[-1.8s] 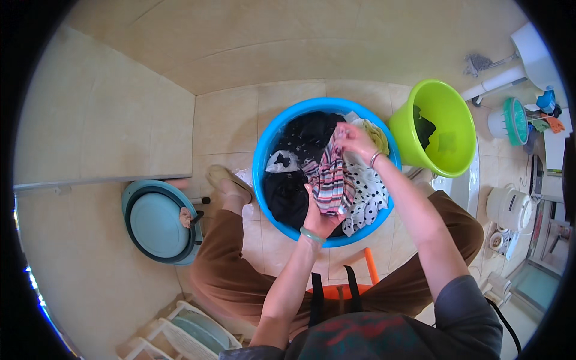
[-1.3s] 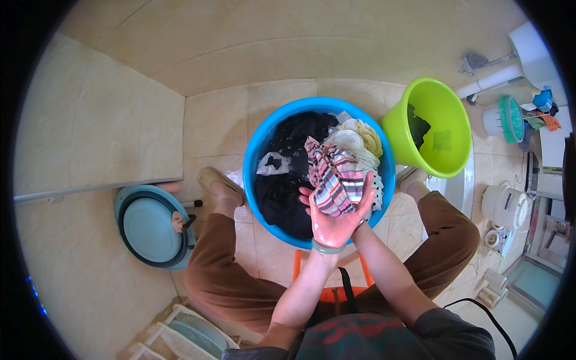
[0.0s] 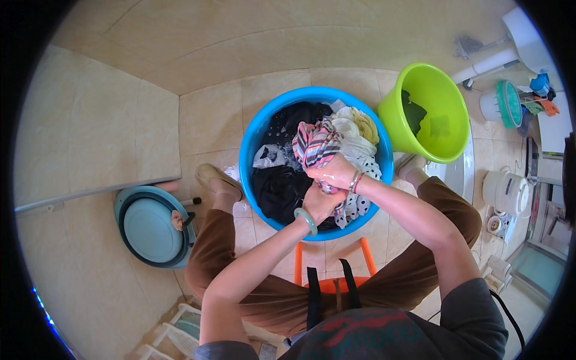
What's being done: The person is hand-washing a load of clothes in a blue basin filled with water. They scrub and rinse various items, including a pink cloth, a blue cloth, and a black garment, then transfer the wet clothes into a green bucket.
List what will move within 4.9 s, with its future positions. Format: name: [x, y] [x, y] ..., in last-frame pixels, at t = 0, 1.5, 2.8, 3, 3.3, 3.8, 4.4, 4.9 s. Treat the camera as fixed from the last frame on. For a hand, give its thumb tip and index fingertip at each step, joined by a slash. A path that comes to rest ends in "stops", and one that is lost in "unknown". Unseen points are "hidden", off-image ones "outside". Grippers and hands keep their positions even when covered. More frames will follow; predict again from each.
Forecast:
pink striped garment: [318, 148] [325, 187] [337, 213] [337, 221] [329, 223] [327, 219] [319, 208] [311, 164]
left hand: [345, 192]/[335, 178] [308, 172]/[326, 167] [329, 180]/[356, 183] [339, 188]/[354, 191] [343, 194]/[347, 194] [340, 194]/[337, 189] [323, 185]/[316, 176] [280, 149]/[291, 139]
right hand: [308, 173]/[308, 162] [335, 165]/[324, 159] [337, 168]/[316, 159] [319, 179]/[307, 172] [301, 178]/[293, 177] [292, 169]/[297, 177] [293, 153]/[296, 158] [329, 186]/[329, 162]

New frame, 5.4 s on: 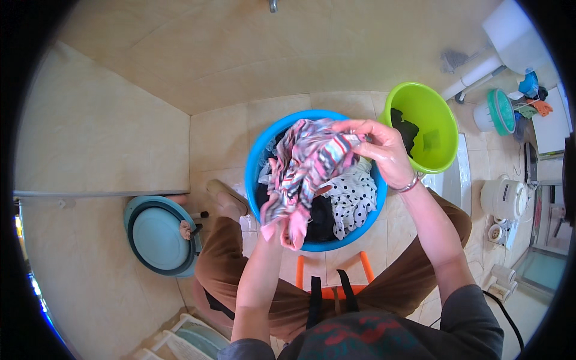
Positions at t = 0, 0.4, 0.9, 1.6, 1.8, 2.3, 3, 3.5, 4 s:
pink striped garment: [306, 171] [349, 161] [395, 128] [418, 125] [411, 114] [397, 119] stops
white and yellow garment: [346, 149] [346, 149] [346, 149] [346, 149] [346, 149] [340, 150] [343, 149] [315, 161] [296, 168]
left hand: [275, 156]/[302, 146] [288, 156]/[323, 149] [361, 115]/[384, 120] [414, 107]/[418, 115] [406, 114]/[405, 115] [310, 174]/[313, 171] [314, 168]/[314, 163] [283, 160]/[299, 152] [294, 172]/[280, 162]
right hand: [356, 145]/[355, 141] [383, 120]/[376, 115] [444, 103]/[426, 105] [421, 126]/[422, 120] [415, 117]/[413, 117] [337, 159]/[341, 134] [365, 153]/[363, 134] [340, 161]/[329, 150] [310, 178]/[307, 160]

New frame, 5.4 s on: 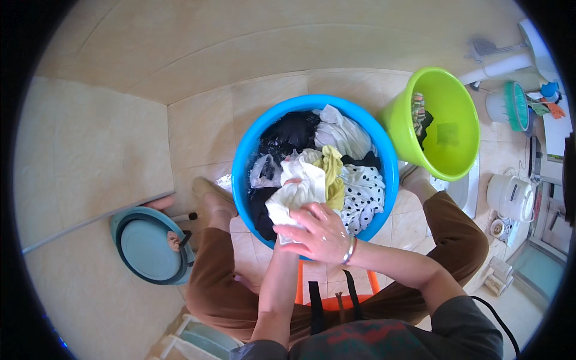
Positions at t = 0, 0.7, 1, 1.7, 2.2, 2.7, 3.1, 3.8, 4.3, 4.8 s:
white and yellow garment: [306, 185] [319, 191] [325, 184] [327, 200] [330, 198] [311, 188] [316, 198] [314, 185] [301, 182] [310, 176]
left hand: [289, 175]/[309, 171] [296, 192]/[296, 182] [315, 210]/[313, 179] [349, 253]/[345, 238] [298, 176]/[298, 167] [299, 169]/[292, 161] [304, 172]/[299, 168] [295, 178]/[296, 165] [289, 175]/[292, 165] [276, 169]/[274, 160]
right hand: [288, 243]/[282, 228] [334, 168]/[338, 167] [323, 213]/[319, 206] [340, 194]/[336, 178] [340, 209]/[338, 179] [313, 177]/[312, 164] [311, 174]/[313, 171] [284, 233]/[286, 217] [294, 188]/[302, 188] [318, 157]/[319, 148]

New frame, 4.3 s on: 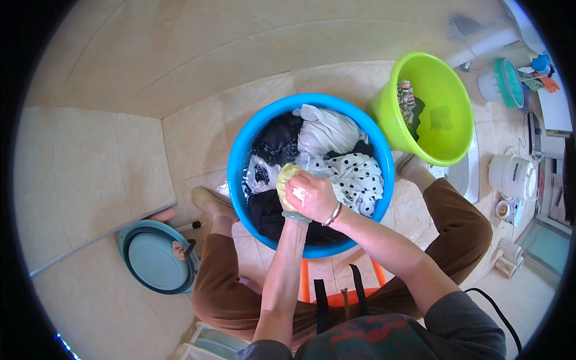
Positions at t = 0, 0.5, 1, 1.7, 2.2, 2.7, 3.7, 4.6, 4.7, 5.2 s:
white and yellow garment: [294, 182] [305, 175] [320, 195] [306, 188] [299, 183] [321, 194] [315, 214] [305, 193] [305, 192] [298, 183]
left hand: [283, 176]/[286, 165] [270, 171]/[268, 163] [286, 172]/[289, 168] [279, 170]/[291, 160] [279, 172]/[289, 178] [281, 180]/[294, 182] [324, 212]/[323, 201] [294, 186]/[280, 169] [292, 186]/[284, 173] [279, 169]/[297, 168]
right hand: [287, 188]/[294, 188] [310, 155]/[311, 147] [308, 175]/[305, 168] [279, 234]/[281, 222] [282, 196]/[288, 193] [320, 168]/[324, 165] [352, 207]/[337, 186] [298, 181]/[301, 171] [297, 178]/[301, 169] [295, 197]/[290, 191]

